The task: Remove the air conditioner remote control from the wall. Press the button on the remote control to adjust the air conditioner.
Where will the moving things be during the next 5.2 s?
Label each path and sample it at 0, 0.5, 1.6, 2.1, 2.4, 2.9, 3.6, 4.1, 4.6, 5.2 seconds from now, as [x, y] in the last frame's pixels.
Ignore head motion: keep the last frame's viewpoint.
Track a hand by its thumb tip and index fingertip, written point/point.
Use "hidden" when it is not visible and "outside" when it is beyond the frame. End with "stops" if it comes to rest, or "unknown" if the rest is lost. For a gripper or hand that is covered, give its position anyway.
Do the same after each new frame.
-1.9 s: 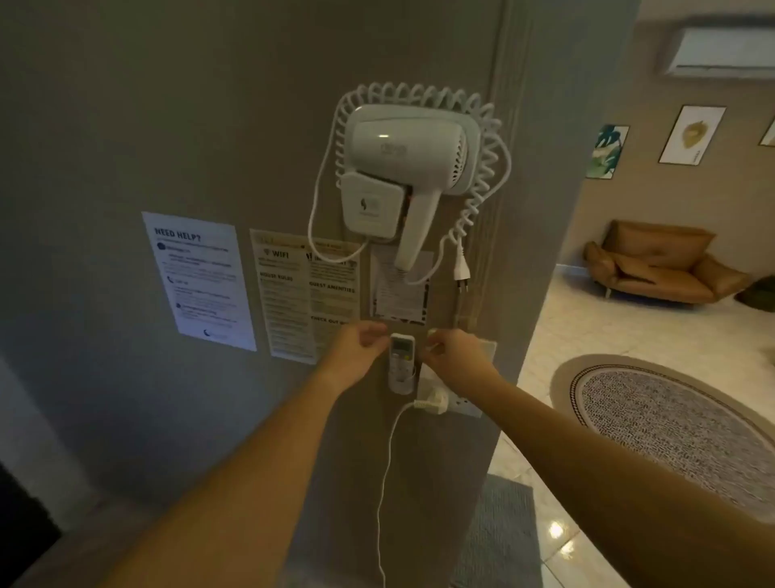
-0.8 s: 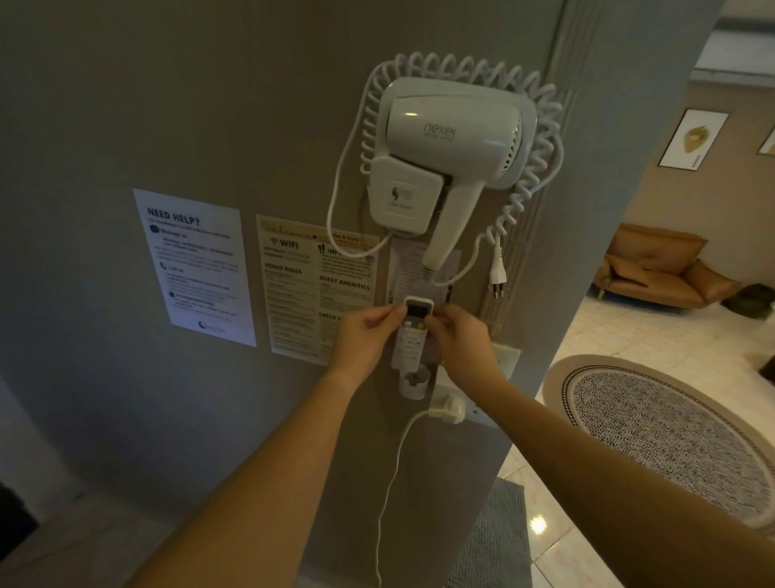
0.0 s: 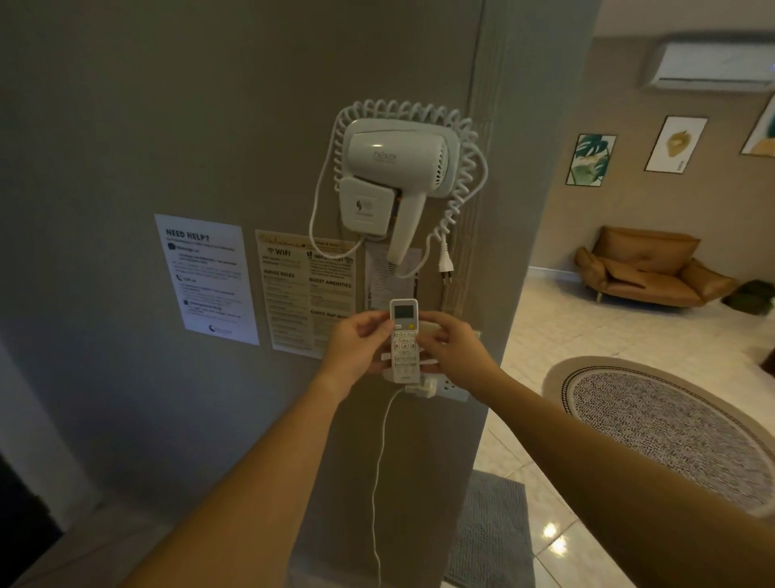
white air conditioner remote control: [406, 342] [519, 340] outside outside outside outside outside outside outside outside
left hand: [393, 324]/[398, 316] [508, 323]/[508, 309] outside outside outside outside outside outside outside outside
right hand: [419, 337]/[413, 318] [536, 338]/[525, 327] outside outside outside outside outside outside outside outside

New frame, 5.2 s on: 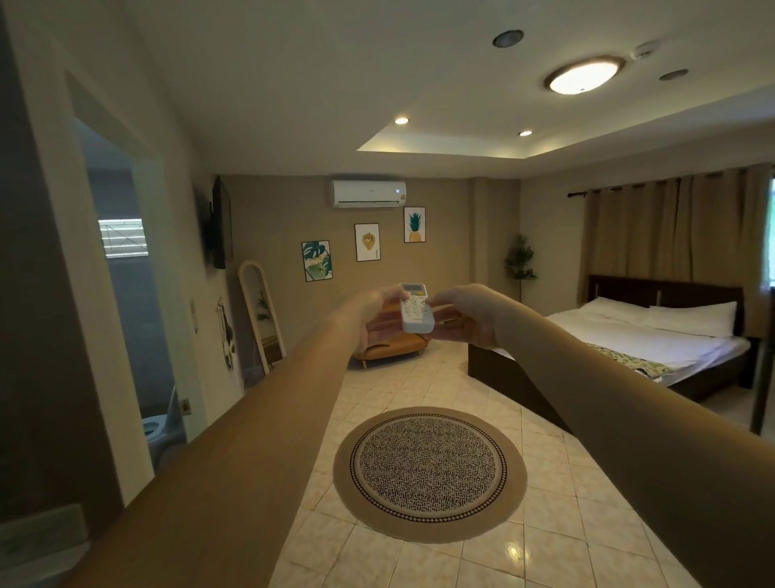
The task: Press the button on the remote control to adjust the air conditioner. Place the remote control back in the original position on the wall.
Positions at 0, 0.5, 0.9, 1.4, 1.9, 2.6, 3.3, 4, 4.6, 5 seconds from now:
white air conditioner remote control: [417, 308] [413, 308] [410, 310] [413, 308] [420, 310] [423, 311] [433, 316] [443, 335] [383, 346] [285, 364]
left hand: [410, 299]/[407, 306] [407, 298]/[403, 306] [405, 299]/[401, 308] [404, 304]/[405, 301] [411, 310]/[408, 288] [413, 313]/[413, 290] [423, 317]/[423, 295] [434, 338]/[431, 314] [371, 350]/[372, 324] [271, 368]/[276, 339]
right hand: [426, 306]/[423, 312] [423, 306]/[420, 312] [420, 308]/[418, 314] [424, 306]/[423, 305] [433, 308]/[427, 294] [435, 310]/[429, 296] [448, 317]/[441, 302] [461, 337]/[448, 323] [402, 348]/[391, 333] [303, 365]/[294, 350]

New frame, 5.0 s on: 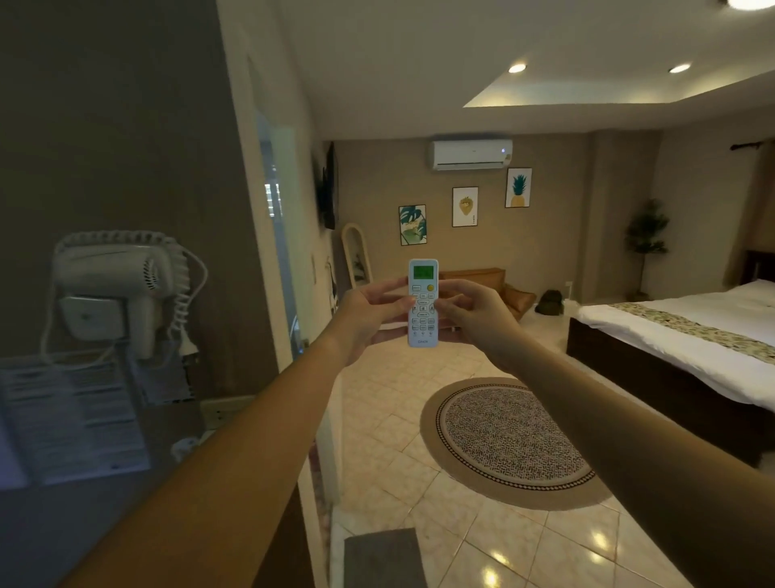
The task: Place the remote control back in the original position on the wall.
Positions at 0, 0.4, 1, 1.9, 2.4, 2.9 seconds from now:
white air conditioner remote control: [423, 303] [324, 321] [195, 359] [157, 407] [167, 426] [171, 437]
left hand: [412, 305]/[414, 281] [312, 314]/[316, 297] [182, 356]/[187, 338] [143, 405]/[147, 391] [154, 424]/[158, 412] [162, 422]/[169, 421]
right hand: [439, 305]/[430, 292] [339, 321]/[331, 307] [209, 357]/[209, 342] [168, 405]/[172, 392] [176, 425]/[177, 413] [181, 420]/[182, 416]

